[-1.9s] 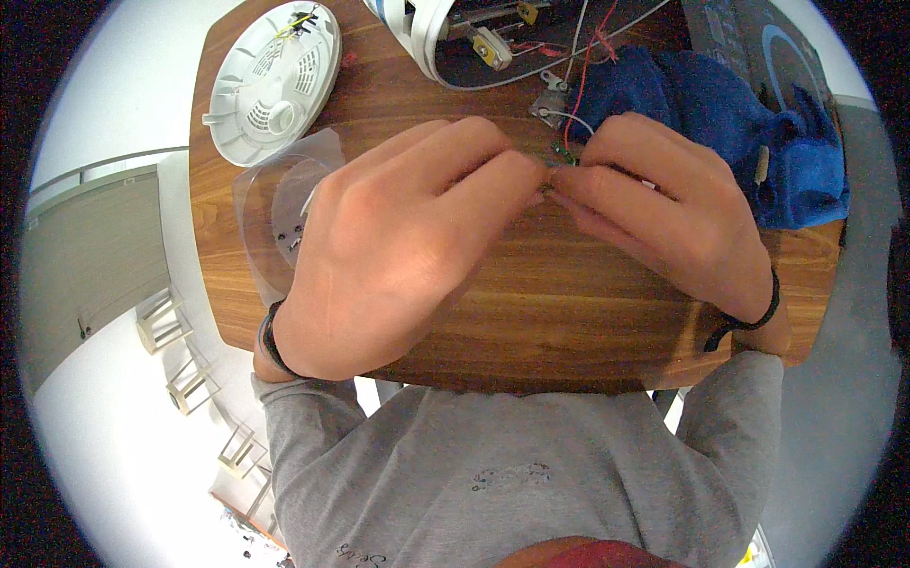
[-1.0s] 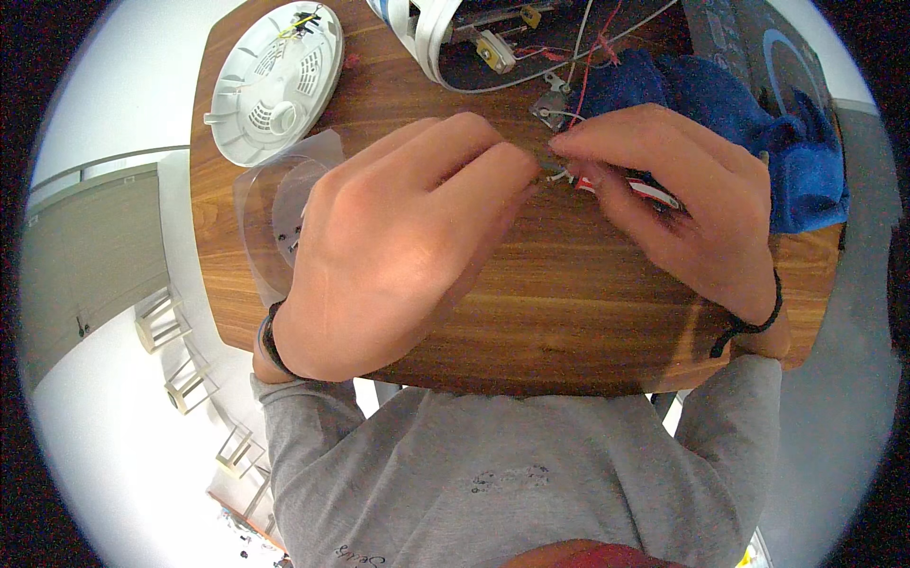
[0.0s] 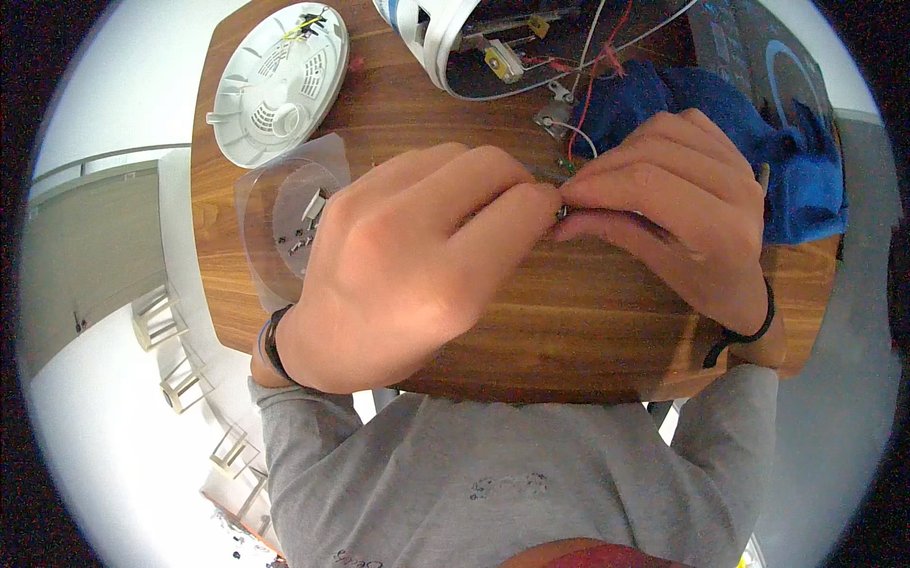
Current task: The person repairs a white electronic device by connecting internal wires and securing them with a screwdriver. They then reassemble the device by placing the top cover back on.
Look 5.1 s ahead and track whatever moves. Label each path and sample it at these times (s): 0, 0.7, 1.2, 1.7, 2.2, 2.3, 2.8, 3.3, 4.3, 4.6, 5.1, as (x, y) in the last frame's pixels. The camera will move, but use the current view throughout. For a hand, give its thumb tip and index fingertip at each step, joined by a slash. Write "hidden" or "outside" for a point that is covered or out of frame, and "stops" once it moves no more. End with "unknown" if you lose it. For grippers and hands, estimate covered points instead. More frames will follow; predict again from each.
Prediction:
short blue wire: hidden (465, 151) (477, 133) (480, 136) (451, 131) (441, 129) hidden hidden hidden hidden hidden
left hand: (521, 231)/(537, 203) (497, 277)/(549, 212) (513, 264)/(549, 229) (519, 263)/(545, 234) (510, 254)/(540, 216) (507, 252)/(537, 214) (525, 188)/(574, 151) (551, 147)/(603, 73) (561, 125)/(564, 24) (558, 114)/(546, 35) (545, 88)/(533, 56)
right hand: (578, 229)/(582, 193) (576, 237)/(590, 208) (573, 231)/(579, 197) (564, 241)/(576, 213) (562, 204)/(565, 170) (559, 205)/(554, 170) (590, 127)/(599, 105) (610, 33)/(624, 23) outside outside outside

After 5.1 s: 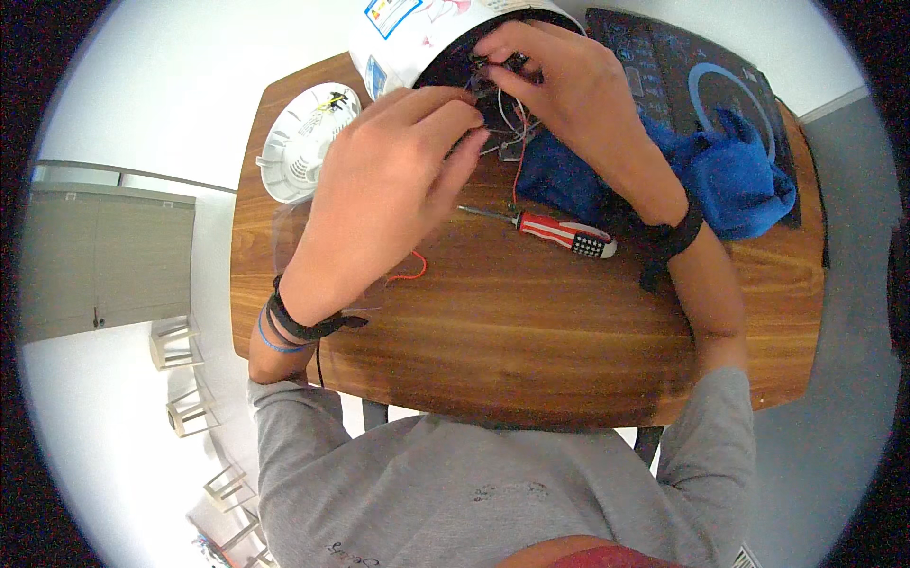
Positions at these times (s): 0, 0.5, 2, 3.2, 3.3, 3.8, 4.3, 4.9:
screwdriver with stars-and-stripes handle: (543, 229) (543, 229) (543, 229) (533, 231) (537, 233) (604, 141) (575, 130) (570, 128)
left hand: (475, 139)/(463, 118) (498, 139)/(473, 86) (468, 135)/(473, 82) (450, 131)/(471, 82) (450, 131)/(471, 82) (465, 137)/(472, 86) (467, 141)/(474, 84) (472, 148)/(472, 86)
right hand: (489, 71)/(490, 48) (491, 73)/(495, 45) (502, 73)/(511, 63) (553, 247)/(525, 212) (556, 241)/(526, 211) (619, 166)/(592, 117) (578, 152)/(564, 106) (588, 148)/(561, 102)

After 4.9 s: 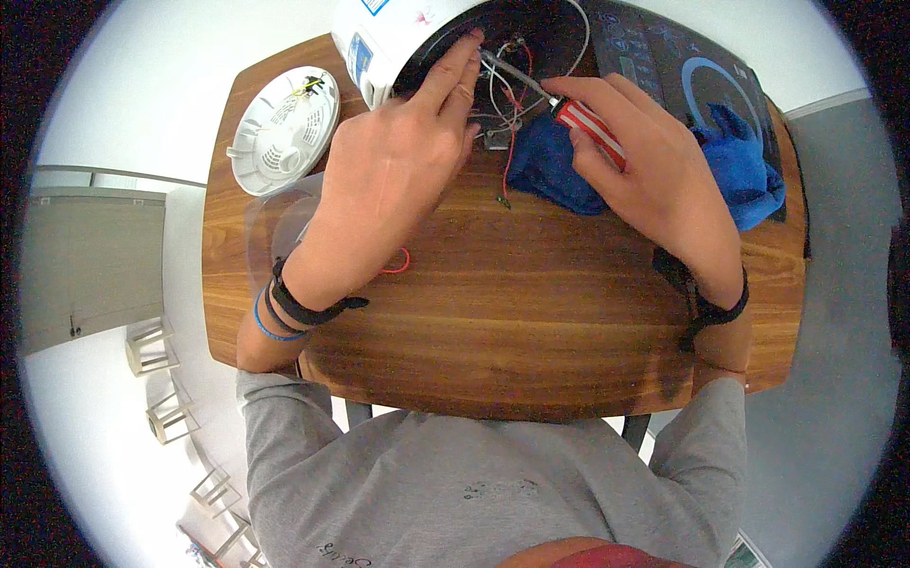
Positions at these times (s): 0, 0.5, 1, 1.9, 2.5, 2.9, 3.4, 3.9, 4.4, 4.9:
screwdriver with stars-and-stripes handle: (569, 112) (567, 115) (562, 117) (553, 132) (561, 124) (562, 123) (556, 121) (561, 127) (563, 131) (560, 135)
white rice cooker body: (458, 40) (458, 40) (458, 40) (458, 40) (458, 40) (475, 48) stops
left hand: (459, 132)/(462, 67) (462, 130)/(464, 66) (469, 132)/(472, 66) (442, 134)/(466, 72) (430, 103)/(454, 69) (438, 69)/(455, 50) (443, 56)/(452, 39) (446, 53)/(467, 30) (443, 51)/(462, 36) (444, 59)/(453, 43)
right hand: (582, 134)/(557, 86) (572, 134)/(556, 92) (576, 133)/(550, 86) (563, 156)/(540, 107) (566, 144)/(551, 100) (563, 147)/(559, 105) (573, 147)/(557, 99) (570, 151)/(560, 110) (577, 158)/(571, 121) (571, 160)/(571, 114)

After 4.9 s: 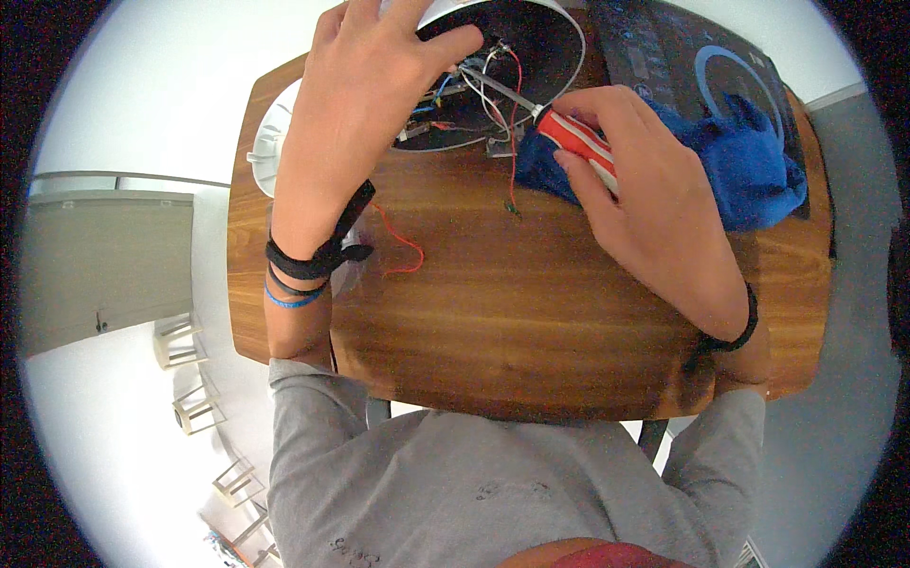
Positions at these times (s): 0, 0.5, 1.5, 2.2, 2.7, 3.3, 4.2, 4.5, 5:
left hand: (441, 58)/(448, 42) (440, 63)/(449, 47) (449, 65)/(452, 51) (451, 62)/(455, 47) (450, 59)/(452, 49) (459, 61)/(460, 51) (460, 60)/(459, 52) (445, 64)/(444, 55) (446, 58)/(449, 47)
right hand: (572, 150)/(568, 104) (567, 154)/(572, 117) (563, 158)/(574, 124) (565, 153)/(578, 121) (565, 159)/(577, 126) (564, 159)/(573, 128) (571, 134)/(586, 112) (568, 139)/(581, 122) (576, 139)/(581, 125)

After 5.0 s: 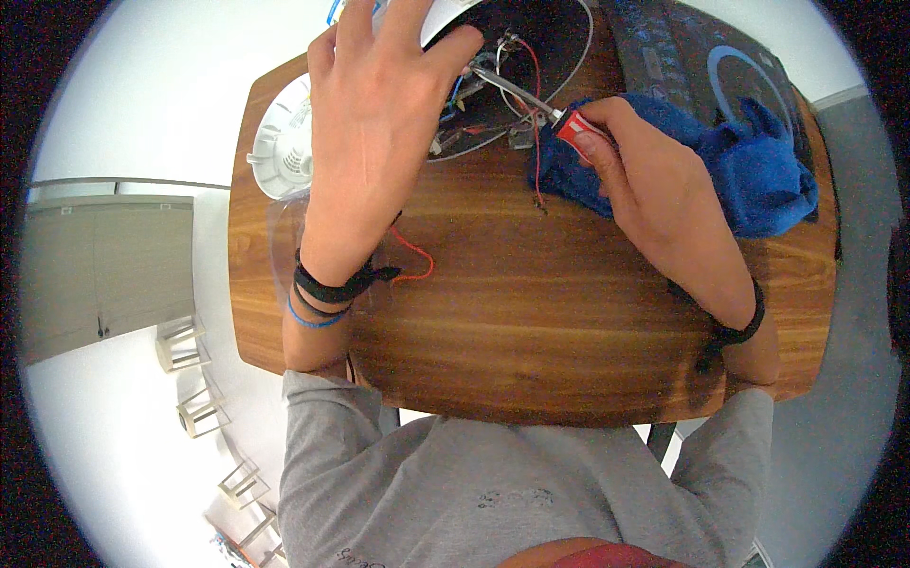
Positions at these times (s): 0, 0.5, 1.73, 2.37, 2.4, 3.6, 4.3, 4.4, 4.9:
screwdriver with stars-and-stripes handle: (572, 128) (574, 130) (557, 242) (575, 256) (574, 253) (571, 226) stops
small metal bracket with white wires: (522, 138) (522, 138) (522, 138) (522, 138) (522, 138) (522, 138) (522, 138) (516, 153) (506, 148)
white rice cooker body: (473, 50) (475, 48) (472, 47) (447, 70) stops
left hand: (447, 59)/(450, 48) (442, 64)/(448, 54) (457, 76)/(456, 51) (417, 164)/(432, 117) (411, 173)/(427, 124) (402, 157)/(390, 138) (438, 237)/(462, 200) (432, 233)/(457, 192) (428, 242)/(440, 193)
right hand: (584, 144)/(589, 128) (576, 152)/(584, 117) (572, 257)/(565, 223) (588, 259)/(572, 225) (588, 257)/(572, 224) (576, 199)/(553, 180) (557, 183)/(520, 154) (561, 191)/(521, 167) (550, 170)/(510, 138)

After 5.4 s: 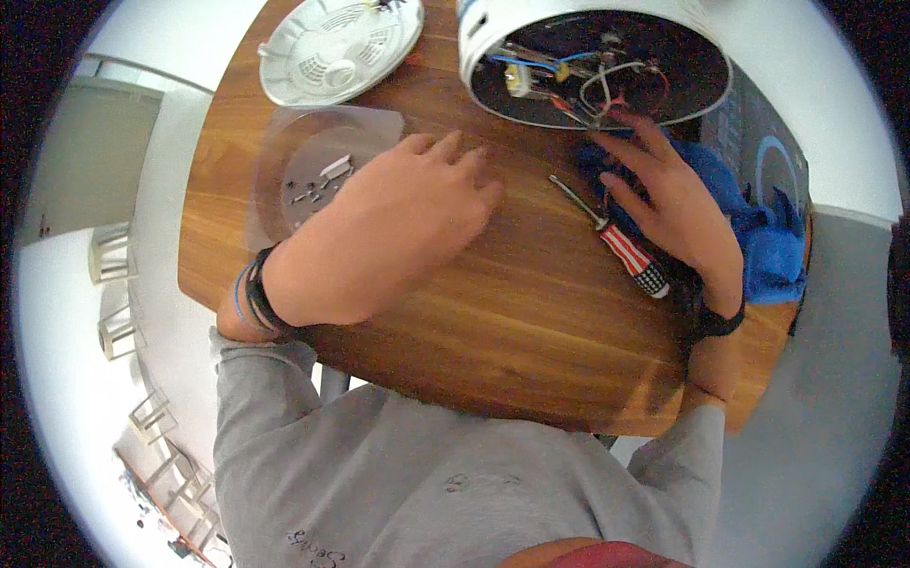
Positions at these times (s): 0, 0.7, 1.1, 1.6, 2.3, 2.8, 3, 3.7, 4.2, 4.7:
short orange-red wire: (442, 226) (442, 226) (421, 172) (434, 330) (453, 322) stops
long red wire with small green board: (658, 108) (658, 108) (627, 143) (644, 143) (628, 136) (628, 136) (628, 136) (622, 120) (674, 74) (654, 109)
left hand: (450, 211)/(467, 188) (450, 263)/(471, 233) (453, 257)/(488, 212) (430, 284)/(478, 216) (425, 282)/(477, 213) (439, 266)/(470, 221) (449, 266)/(471, 229) (496, 186)/(532, 154) (476, 192)/(515, 157) (484, 199)/(499, 169)
right hand: (611, 180)/(597, 132) (622, 235)/(594, 171) (639, 266)/(611, 225) (632, 264)/(601, 218) (624, 263)/(606, 228) (616, 256)/(600, 222) (622, 250)/(611, 221) (621, 229)/(610, 197) (677, 154)/(674, 110) (664, 163)/(675, 124)

